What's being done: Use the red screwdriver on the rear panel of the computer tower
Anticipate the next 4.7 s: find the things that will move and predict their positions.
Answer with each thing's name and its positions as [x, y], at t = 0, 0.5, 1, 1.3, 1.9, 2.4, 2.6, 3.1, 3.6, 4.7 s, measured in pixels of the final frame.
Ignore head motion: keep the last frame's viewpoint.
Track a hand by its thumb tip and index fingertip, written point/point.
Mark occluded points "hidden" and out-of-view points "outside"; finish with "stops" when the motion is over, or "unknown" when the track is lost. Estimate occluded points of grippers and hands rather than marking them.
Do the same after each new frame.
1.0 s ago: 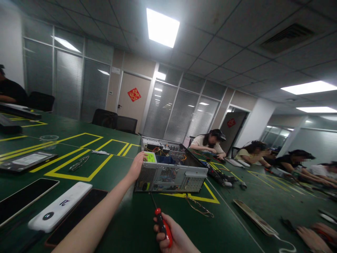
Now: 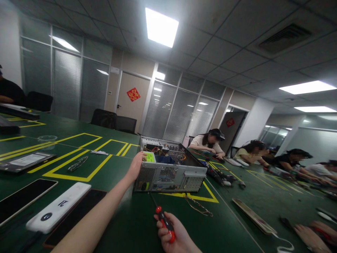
red and black screwdriver: [163, 219] [170, 207] [169, 205] [168, 204] [168, 204] [165, 200] [165, 201] [164, 203] [163, 205] [169, 199]
right hand: [164, 212]/[158, 215] [169, 200]/[163, 203] [168, 198]/[161, 200] [167, 197]/[161, 200] [172, 202]/[164, 199] [170, 215]/[161, 201] [170, 215]/[161, 202] [168, 218]/[160, 204] [165, 220]/[159, 210] [172, 206]/[165, 203]

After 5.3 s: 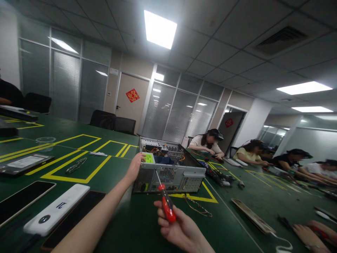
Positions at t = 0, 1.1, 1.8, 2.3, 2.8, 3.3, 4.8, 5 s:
red and black screwdriver: [165, 197] [165, 201] [146, 220] [146, 221] [139, 226] [136, 225] [135, 220] [145, 216]
right hand: [171, 207]/[160, 203] [170, 201]/[159, 207] [143, 224]/[141, 226] [142, 223]/[142, 228] [131, 242]/[135, 232] [130, 250]/[133, 233] [138, 239]/[130, 223] [140, 222]/[138, 226]

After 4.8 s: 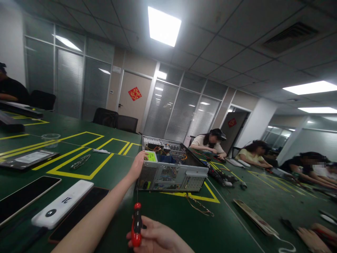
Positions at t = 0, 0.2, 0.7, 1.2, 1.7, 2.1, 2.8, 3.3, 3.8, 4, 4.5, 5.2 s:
red and black screwdriver: [137, 216] [147, 213] [136, 221] [143, 218] [141, 220] [156, 208] [157, 204] [166, 198] [164, 200] [164, 200] [163, 201] [168, 200]
right hand: [141, 235]/[133, 220] [143, 218]/[141, 222] [139, 240]/[131, 227] [142, 215]/[136, 222] [139, 239]/[137, 226] [153, 206]/[150, 209] [153, 200]/[151, 205] [166, 193]/[160, 200] [165, 196]/[160, 200] [166, 196]/[158, 198] [166, 196]/[157, 199] [169, 194]/[165, 199]

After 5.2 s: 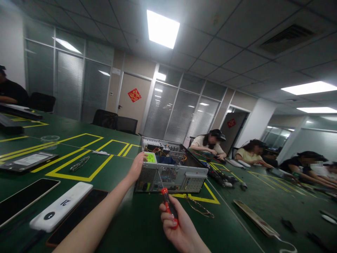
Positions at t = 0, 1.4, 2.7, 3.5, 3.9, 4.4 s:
red and black screwdriver: [167, 201] [164, 202] [145, 224] [144, 223] [142, 224] [138, 222]
right hand: [168, 196]/[164, 200] [163, 197]/[159, 202] [146, 219]/[138, 224] [139, 215]/[141, 225] [144, 217]/[137, 226] [132, 229]/[135, 225]

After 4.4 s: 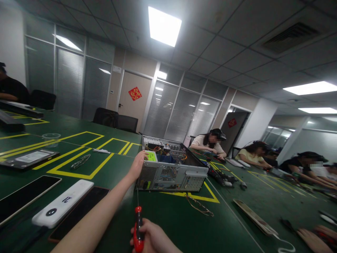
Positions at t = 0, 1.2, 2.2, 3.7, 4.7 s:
red and black screwdriver: [138, 220] [146, 218] stops
right hand: [132, 227]/[136, 223] [144, 213]/[143, 222] [146, 213]/[140, 224] [146, 211]/[139, 221] [144, 215]/[140, 224]

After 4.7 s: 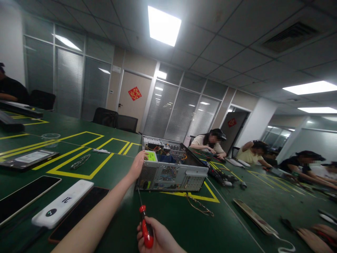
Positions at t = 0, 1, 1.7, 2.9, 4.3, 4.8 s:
red and black screwdriver: [144, 219] [142, 220] [153, 203] [152, 203] [144, 194] [149, 194]
right hand: [144, 215]/[140, 224] [146, 217]/[138, 223] [156, 200]/[148, 203] [152, 201]/[145, 205] [149, 205]/[140, 199] [155, 202]/[146, 192]

